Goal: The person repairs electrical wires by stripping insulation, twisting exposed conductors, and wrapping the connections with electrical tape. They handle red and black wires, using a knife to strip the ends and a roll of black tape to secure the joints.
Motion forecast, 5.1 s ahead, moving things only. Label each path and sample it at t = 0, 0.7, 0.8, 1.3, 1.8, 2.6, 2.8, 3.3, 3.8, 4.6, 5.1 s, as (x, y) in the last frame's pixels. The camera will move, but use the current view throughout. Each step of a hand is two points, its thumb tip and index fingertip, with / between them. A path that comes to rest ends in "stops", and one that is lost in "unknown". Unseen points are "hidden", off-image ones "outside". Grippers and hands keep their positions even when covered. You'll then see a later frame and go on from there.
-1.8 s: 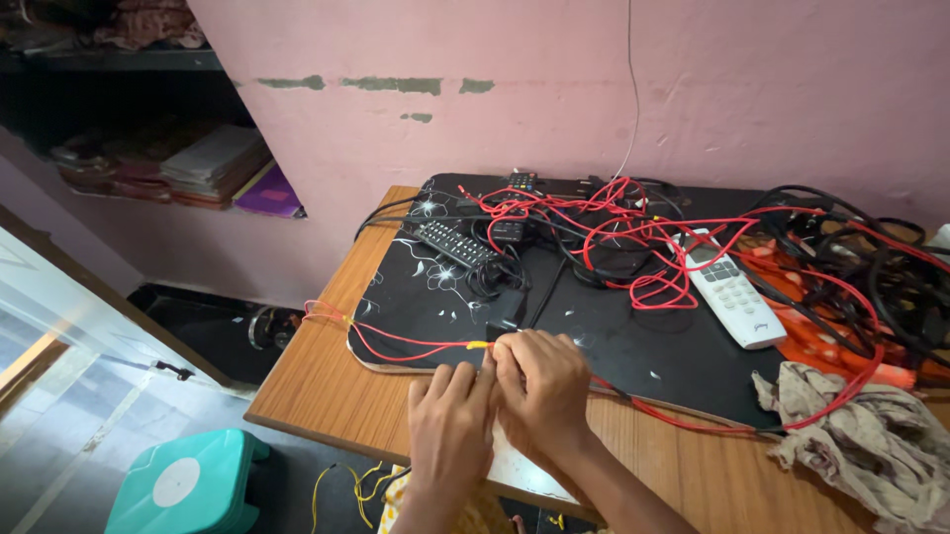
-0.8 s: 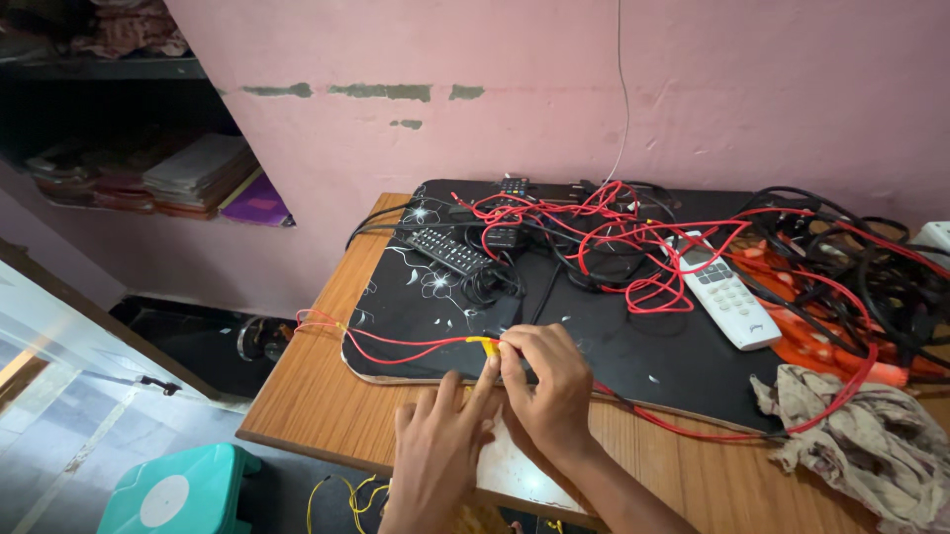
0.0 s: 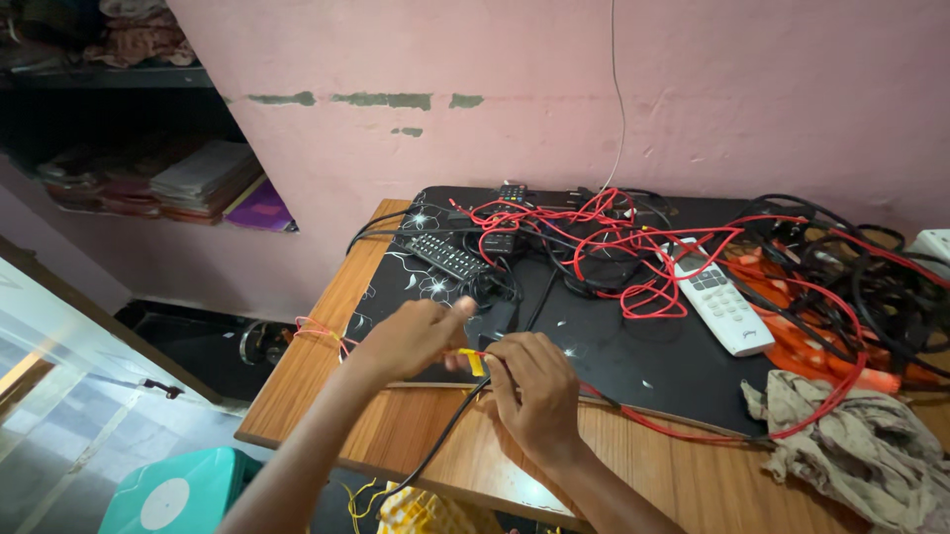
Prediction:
piece of yellow tape: (473, 360) (479, 338) (479, 336) (481, 369) (495, 369) (401, 411) (348, 406) (242, 431) (180, 428) hidden hidden
left hand: (471, 299)/(462, 355) (481, 332)/(479, 340) (480, 329)/(479, 334) (479, 409)/(482, 385) (503, 442)/(504, 399) (391, 411)/(377, 391) (329, 410)/(333, 395) (232, 433)/(216, 410) (162, 435)/(166, 423) (235, 340)/(242, 349) (493, 364)/(496, 341)
right hand: (490, 356)/(494, 355) (489, 354)/(492, 355) (483, 359)/(492, 358) (496, 349)/(497, 355) (509, 341)/(508, 347) (503, 343)/(501, 352) (498, 345)/(501, 353) (498, 348)/(501, 354) (497, 348)/(501, 355) (496, 347)/(501, 352) (492, 356)/(493, 346)

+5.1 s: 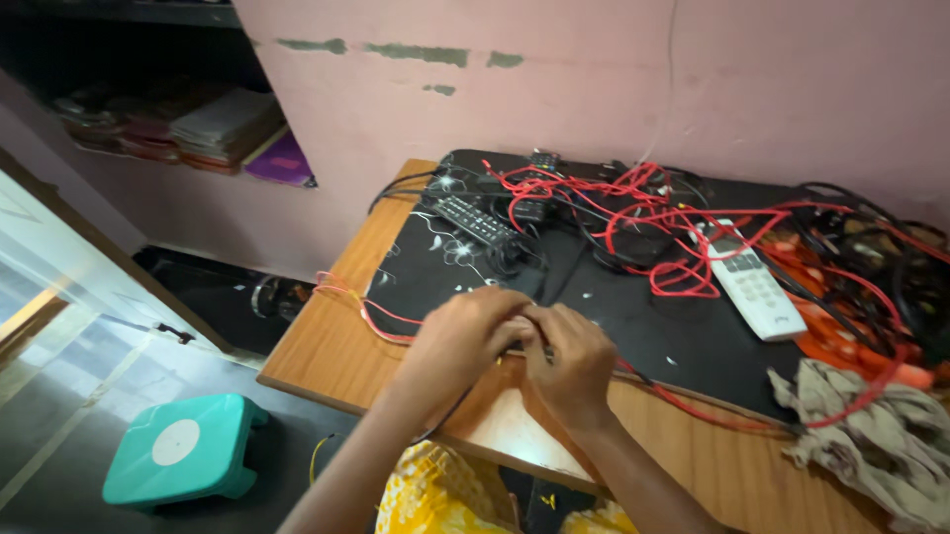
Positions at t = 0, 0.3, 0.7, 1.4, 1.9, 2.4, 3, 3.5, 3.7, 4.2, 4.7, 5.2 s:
red electrical wire: (522, 322) (520, 312) (535, 322) (577, 281) (612, 279) (608, 299) (620, 342) (624, 344) (602, 338) stops
roll of black electrical tape: hidden hidden hidden hidden hidden outside outside outside (670, 377) (586, 380) (596, 386) (591, 364)
left hand: (525, 328)/(529, 307) (440, 298)/(437, 291) (379, 266)/(380, 260) (415, 266)/(414, 260) (518, 295)/(520, 302) (520, 309)/(521, 307) (563, 356)/(567, 358) (570, 366)/(575, 361) (563, 356)/(571, 338) (555, 359)/(562, 348) (552, 356)/(560, 347) (569, 368)/(574, 356)
right hand: (524, 321)/(526, 311) (552, 336)/(557, 311) (623, 360)/(634, 347) (721, 302)/(724, 298) (839, 234)/(837, 237) (833, 257)/(817, 250) outside outside (689, 403)/(690, 382) (600, 402)/(600, 391) (627, 382)/(601, 398) (639, 379)/(604, 363)

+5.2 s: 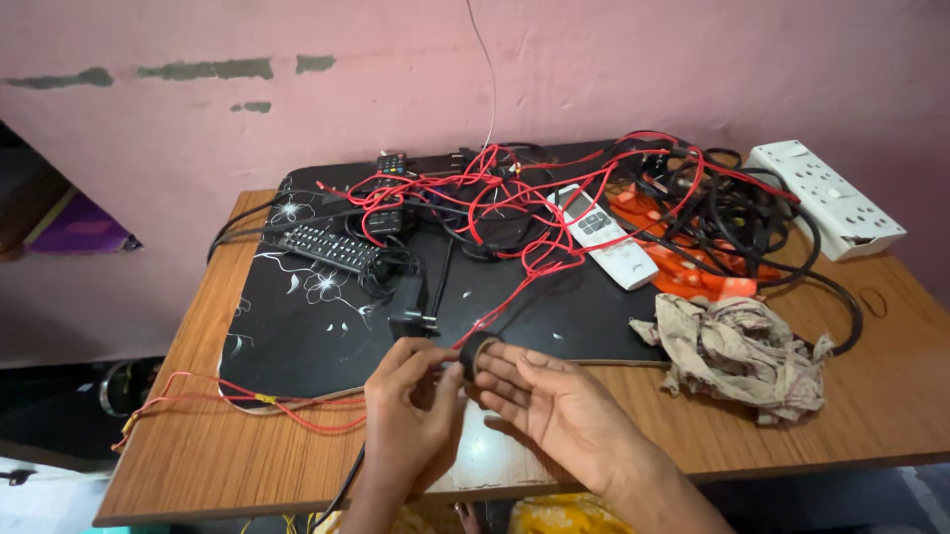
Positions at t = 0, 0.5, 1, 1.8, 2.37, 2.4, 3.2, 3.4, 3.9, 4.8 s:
red electrical wire: (484, 322) (479, 328) (472, 329) (501, 336) (489, 338) (488, 339) (493, 339) (494, 339) (490, 342) (494, 329)
roll of black electrical tape: (477, 355) (485, 366) (495, 360) (488, 370) (477, 376) (477, 377) (480, 380) (483, 375) stops
left hand: (455, 367)/(456, 355) (464, 372)/(456, 356) (458, 370)/(453, 355) (473, 388)/(469, 372) (470, 387)/(465, 375) (470, 387)/(465, 375) (474, 391)/(466, 378) (474, 392)/(467, 378) (475, 393)/(468, 380) (466, 384)/(464, 376)
right hand: (522, 356)/(489, 349) (529, 359)/(529, 332) (516, 353)/(511, 348) (515, 356)/(520, 350) (493, 377)/(500, 373) (493, 377)/(502, 373) (491, 378)/(502, 373) (498, 372)/(508, 365) (493, 378)/(498, 367) (495, 361)/(506, 359)

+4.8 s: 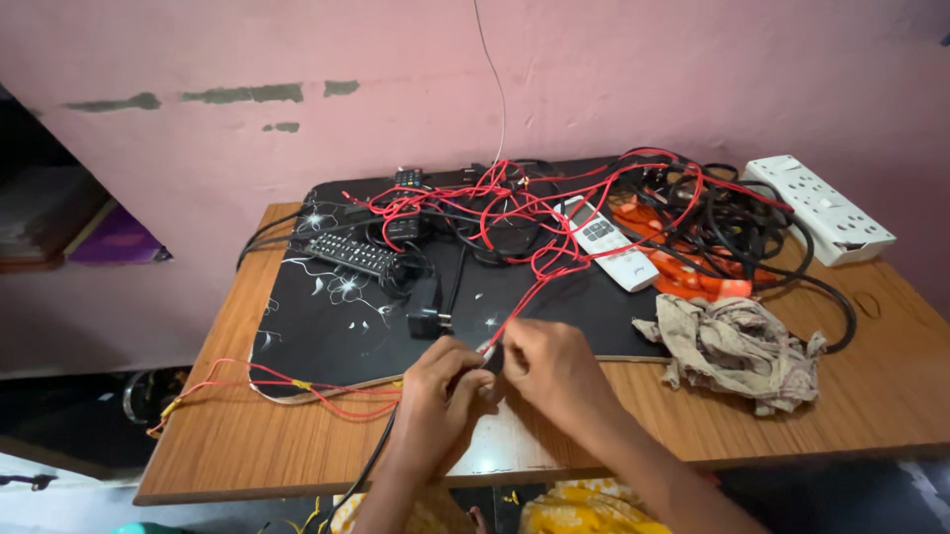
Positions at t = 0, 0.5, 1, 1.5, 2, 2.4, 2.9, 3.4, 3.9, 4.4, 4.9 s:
red electrical wire: (508, 320) (503, 327) (505, 327) (504, 327) (500, 324) (499, 323) (496, 322) (497, 317) (498, 319) (481, 313) (476, 319)
roll of black electrical tape: (493, 360) (491, 360) (494, 364) (492, 362) (489, 357) (490, 356) (485, 355) (489, 349) (490, 349) (467, 350) (478, 380)
left hand: (482, 371)/(480, 364) (483, 374)/(482, 370) (483, 376)/(483, 369) (482, 375)/(483, 370) (480, 370)/(476, 361) (477, 366)/(476, 361) (477, 367)/(474, 360) (475, 363)/(471, 359) (478, 364)/(474, 358) (448, 354)/(453, 360) (440, 367)/(440, 366)
right hand: (508, 351)/(519, 349) (498, 356)/(502, 340) (507, 355)/(508, 346) (505, 351)/(503, 343) (507, 358)/(506, 347) (504, 346)/(508, 340) (499, 348)/(504, 340) (515, 320)/(503, 324) (505, 331)/(510, 334) (498, 362)/(485, 337) (502, 400)/(491, 379)

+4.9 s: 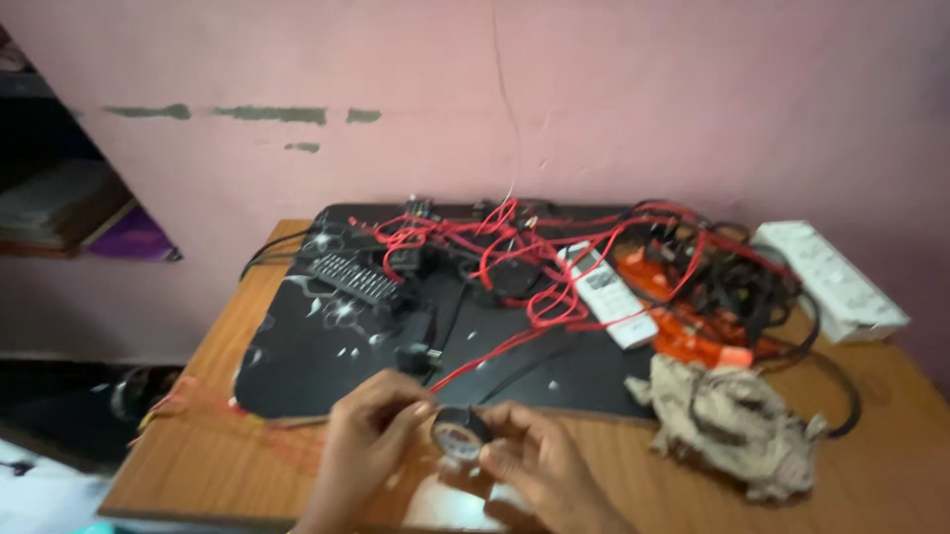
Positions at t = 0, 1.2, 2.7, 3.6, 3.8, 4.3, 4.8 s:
red electrical wire: (466, 368) (457, 384) (456, 390) (468, 398) (472, 401) (460, 378) (455, 376)
roll of black electrical tape: (460, 433) (443, 415) (433, 416) (428, 417) (435, 446) (439, 420) (433, 410)
left hand: (424, 413)/(424, 412) (410, 405)/(420, 392) (409, 406)/(408, 400) (409, 427)/(412, 417) (418, 431)/(426, 425) (412, 396)/(418, 388) (406, 395)/(406, 391)
right hand: (482, 457)/(474, 433) (444, 436)/(447, 436) (427, 434)/(435, 423) (438, 440)/(425, 371) (445, 428)/(434, 378) (412, 449)/(409, 396) (423, 447)/(418, 383)

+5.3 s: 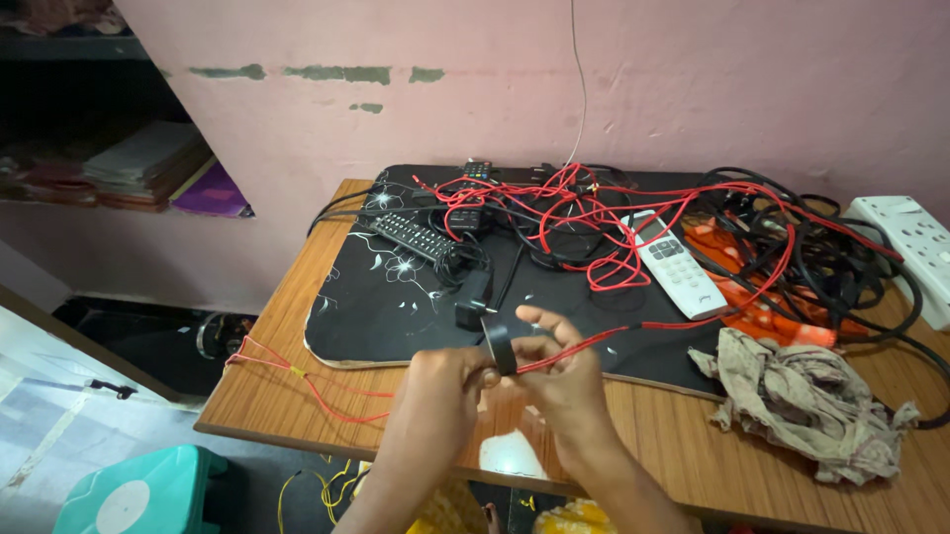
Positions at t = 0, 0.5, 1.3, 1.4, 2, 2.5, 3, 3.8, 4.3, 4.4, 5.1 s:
red electrical wire: (537, 365) (549, 357) (527, 328) (528, 333) (530, 354) stops
roll of black electrical tape: (499, 344) (500, 336) (491, 342) (489, 329) (498, 389) (495, 379) (492, 335) (503, 333) (514, 337) stops
left hand: (484, 372)/(494, 362) (480, 361)/(486, 361) (473, 339)/(471, 343) (475, 344)/(476, 349) (477, 350)/(483, 350) (472, 364)/(476, 358) (486, 358)/(479, 373) (492, 371)/(506, 339) (495, 376)/(498, 360) (498, 373)/(501, 362) (493, 359)/(485, 346)
right hand: (500, 367)/(520, 317) (528, 363)/(516, 312) (509, 375)/(509, 353) (512, 361)/(510, 340) (532, 354)/(505, 354) (496, 376)/(485, 346) (500, 367)/(509, 335) (509, 357)/(509, 342) (512, 365)/(514, 345) (511, 369)/(514, 347) (517, 367)/(522, 351)

